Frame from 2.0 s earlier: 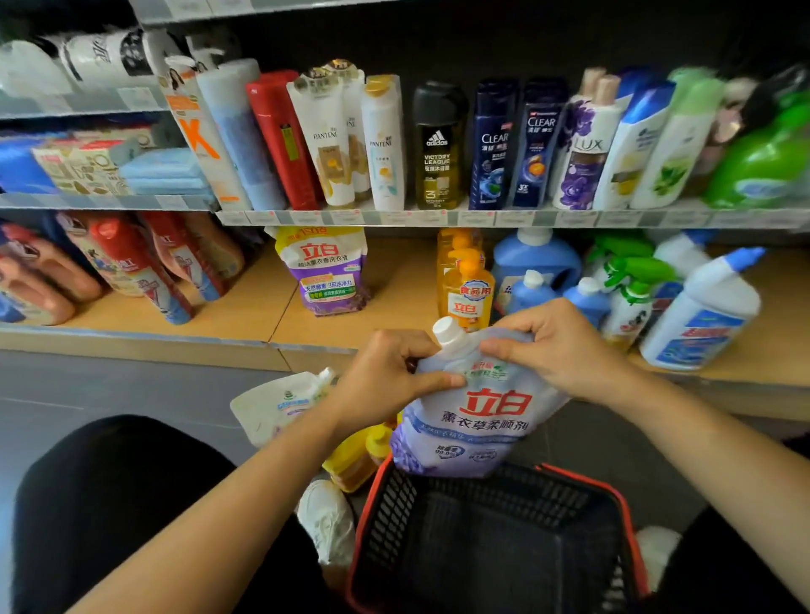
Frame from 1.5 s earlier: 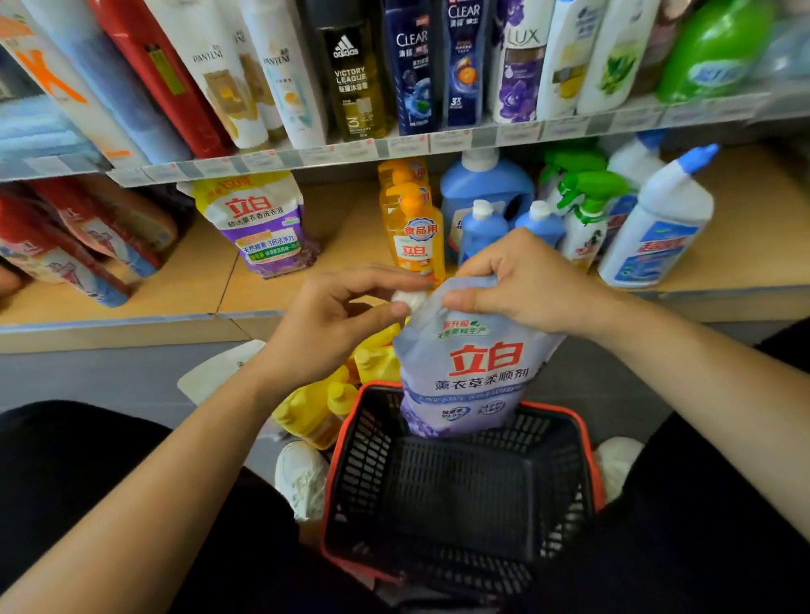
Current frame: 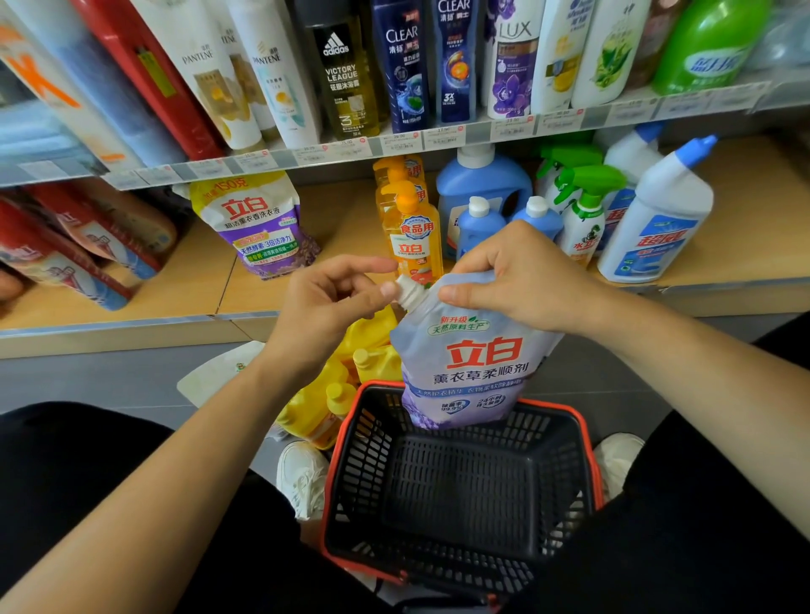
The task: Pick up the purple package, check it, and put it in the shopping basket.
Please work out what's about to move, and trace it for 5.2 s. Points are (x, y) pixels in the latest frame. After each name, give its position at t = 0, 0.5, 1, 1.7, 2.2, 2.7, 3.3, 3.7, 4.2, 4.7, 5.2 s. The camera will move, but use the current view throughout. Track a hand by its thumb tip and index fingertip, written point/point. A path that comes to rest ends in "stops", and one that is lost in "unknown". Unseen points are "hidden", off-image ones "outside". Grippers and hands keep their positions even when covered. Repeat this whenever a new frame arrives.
left hand: (395, 286)/(397, 262) (393, 294)/(401, 262) (393, 304)/(409, 274) (393, 293)/(398, 287) (403, 292)/(408, 271) (403, 305)/(401, 307) (403, 309)/(399, 286) (399, 310)/(400, 297) (398, 317)/(406, 299) (407, 307)/(406, 285) (398, 300)/(411, 291)
right hand: (439, 284)/(449, 296) (439, 284)/(449, 295) (439, 287)/(447, 295) (437, 289)/(442, 297) (436, 291)/(439, 299) (427, 299)/(446, 306) (425, 296)/(440, 304) (425, 297)/(446, 303) (428, 301)/(433, 306) (439, 294)/(435, 294) (446, 288)/(439, 284)

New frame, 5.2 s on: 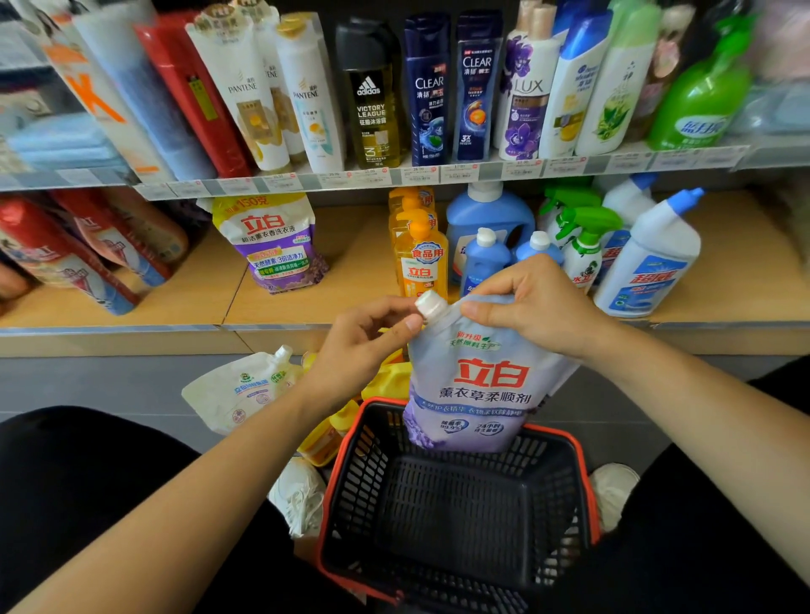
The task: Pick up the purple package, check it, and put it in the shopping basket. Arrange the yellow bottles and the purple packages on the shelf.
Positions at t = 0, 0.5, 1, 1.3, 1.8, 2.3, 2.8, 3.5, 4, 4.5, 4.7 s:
lavender fabric softener pouch: (481, 377) (507, 330) (448, 431) (441, 496) (448, 507) (438, 484) stops
purple and white detergent pouch with yellow top: (240, 391) (240, 391) (240, 391) (240, 391) (240, 391) (240, 391) (252, 391) (200, 342) (192, 301) (210, 256) (210, 249)
left hand: (417, 317)/(428, 310) (419, 368)/(420, 376) (375, 410)/(358, 417) (389, 479)/(372, 475) (397, 491)/(386, 485) (342, 400)/(339, 407) (256, 366)/(254, 351) (201, 311)/(192, 315) (182, 256)/(185, 266) (248, 288)/(220, 268) (239, 274)/(214, 258)
right hand: (462, 308)/(456, 304) (538, 252)/(530, 255) (515, 408)/(502, 379) (509, 495)/(512, 479) (500, 498)/(502, 484) (413, 419)/(411, 417) (346, 361)/(342, 332) (329, 362)/(327, 328) (237, 274)/(244, 276) (238, 217)/(235, 213) (241, 214)/(239, 209)

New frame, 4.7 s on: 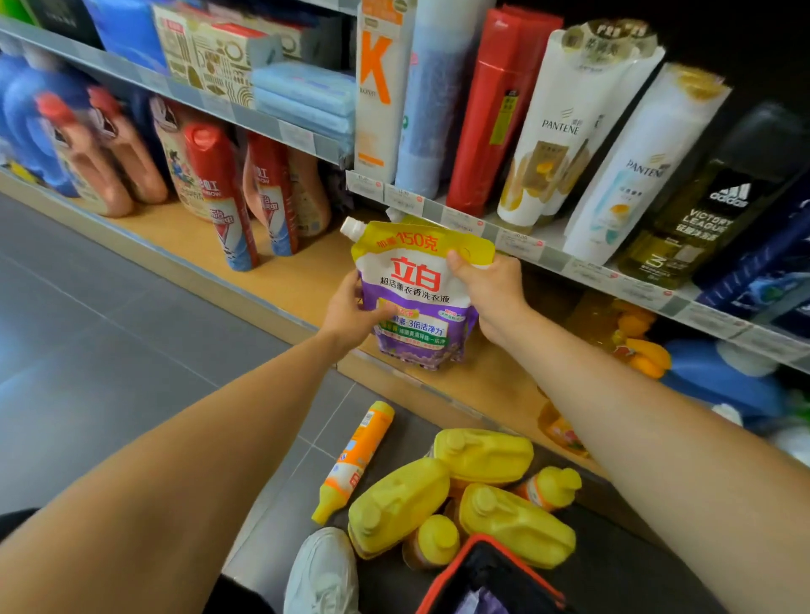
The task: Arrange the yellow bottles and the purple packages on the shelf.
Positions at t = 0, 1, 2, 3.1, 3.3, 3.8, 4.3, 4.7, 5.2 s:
purple and white detergent pouch with yellow top: (419, 294) (396, 295) (392, 290) stops
slim yellow bottle with orange label: (353, 461) (353, 461) (359, 455) (365, 411) (377, 391) (430, 347) (467, 327) stops
large yellow detergent jug: (482, 457) (482, 457) (471, 456) (485, 461) (486, 461) (529, 400) (529, 356) (536, 357) (538, 358)
left hand: (396, 306)/(375, 273) (375, 320)/(354, 294) (363, 479)/(341, 451) (368, 388)/(364, 367) (389, 354)/(386, 327) (446, 315)/(443, 288) (484, 288)/(479, 267) (479, 302)/(489, 265) (455, 355)/(443, 334)
right hand: (448, 252)/(451, 248) (434, 331)/(476, 308) (454, 455)/(454, 433) (489, 453)/(491, 440) (490, 454)/(488, 440) (545, 362)/(543, 359) (548, 322)/(545, 320) (553, 377)/(561, 305) (523, 406)/(556, 393)

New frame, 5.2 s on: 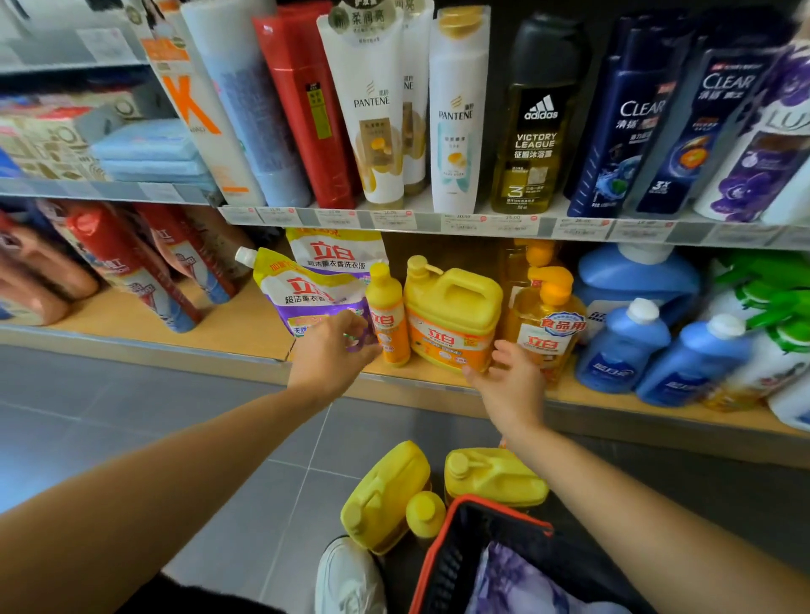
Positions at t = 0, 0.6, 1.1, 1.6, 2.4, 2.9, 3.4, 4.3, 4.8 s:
slim yellow bottle with orange label: (387, 317) (392, 301) (401, 282) (397, 255) stops
slim yellow bottle with orange label: (520, 438) (520, 438) (520, 438) (518, 434) (477, 379) (418, 322) (391, 301) (388, 314) (408, 304)
large yellow detergent jug: (452, 318) (453, 294) (455, 276) (458, 246) stops
large yellow detergent jug: (495, 477) (495, 477) (495, 477) (495, 477) (495, 477) (495, 477) (495, 433) (453, 308) (451, 310)
left hand: (380, 342)/(365, 327) (400, 334)/(384, 331) (412, 341)/(398, 326) (468, 455)/(468, 441) (472, 413)/(470, 363) (440, 342)/(405, 316) (414, 317)/(374, 301) (408, 349)/(380, 329) (397, 372)/(383, 366)
right hand: (462, 366)/(492, 342) (447, 317)/(471, 322) (446, 317)/(462, 314) (517, 436)/(504, 406) (507, 333)/(482, 325) (498, 461)/(494, 448) (488, 414)/(503, 421) (454, 274)/(461, 266) (457, 299)/(455, 250)

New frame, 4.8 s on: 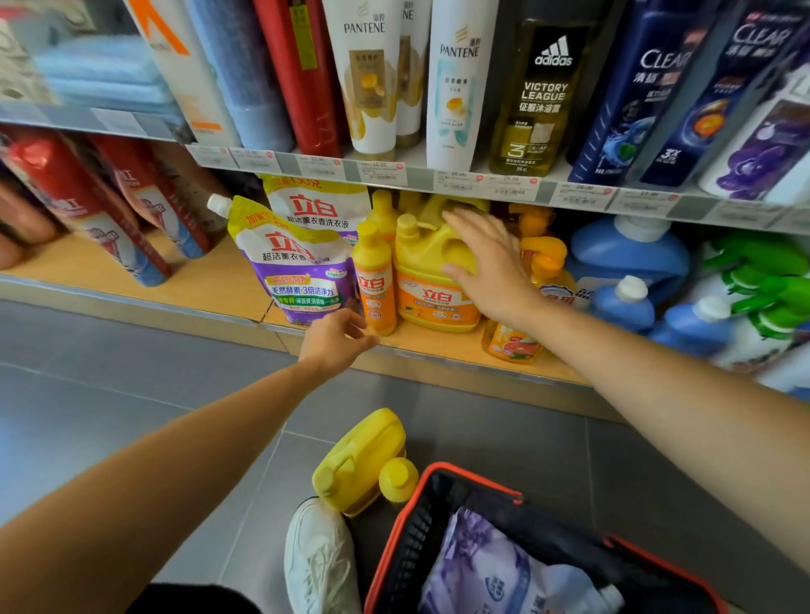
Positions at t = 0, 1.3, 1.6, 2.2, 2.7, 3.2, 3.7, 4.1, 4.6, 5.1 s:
slim yellow bottle with orange label: (397, 481) (497, 370) (518, 361) (537, 357) (524, 339) (454, 326) (435, 317) (383, 298) (362, 280) (366, 285)
large yellow detergent jug: (438, 276) (454, 220) stops
large yellow detergent jug: (358, 461) (410, 348) (446, 345) (488, 304) (509, 293) (506, 298) (506, 298) (506, 298) (451, 281) (440, 275)
left hand: (378, 338)/(364, 331) (412, 354)/(411, 284) (433, 347)/(438, 279) (456, 307)/(470, 237) (459, 298)/(484, 228) (447, 374)/(453, 330) (439, 374)/(420, 321) (406, 348)/(381, 318) (382, 318)/(358, 294) (387, 323)/(365, 304)
right hand: (445, 264)/(447, 212) (503, 349)/(513, 350) (533, 335)/(540, 333) (558, 322)/(573, 331) (564, 299)/(560, 293) (490, 276)/(473, 241) (444, 267)/(439, 243) (432, 271)/(440, 211) (466, 293)/(451, 229) (465, 289)/(455, 218)

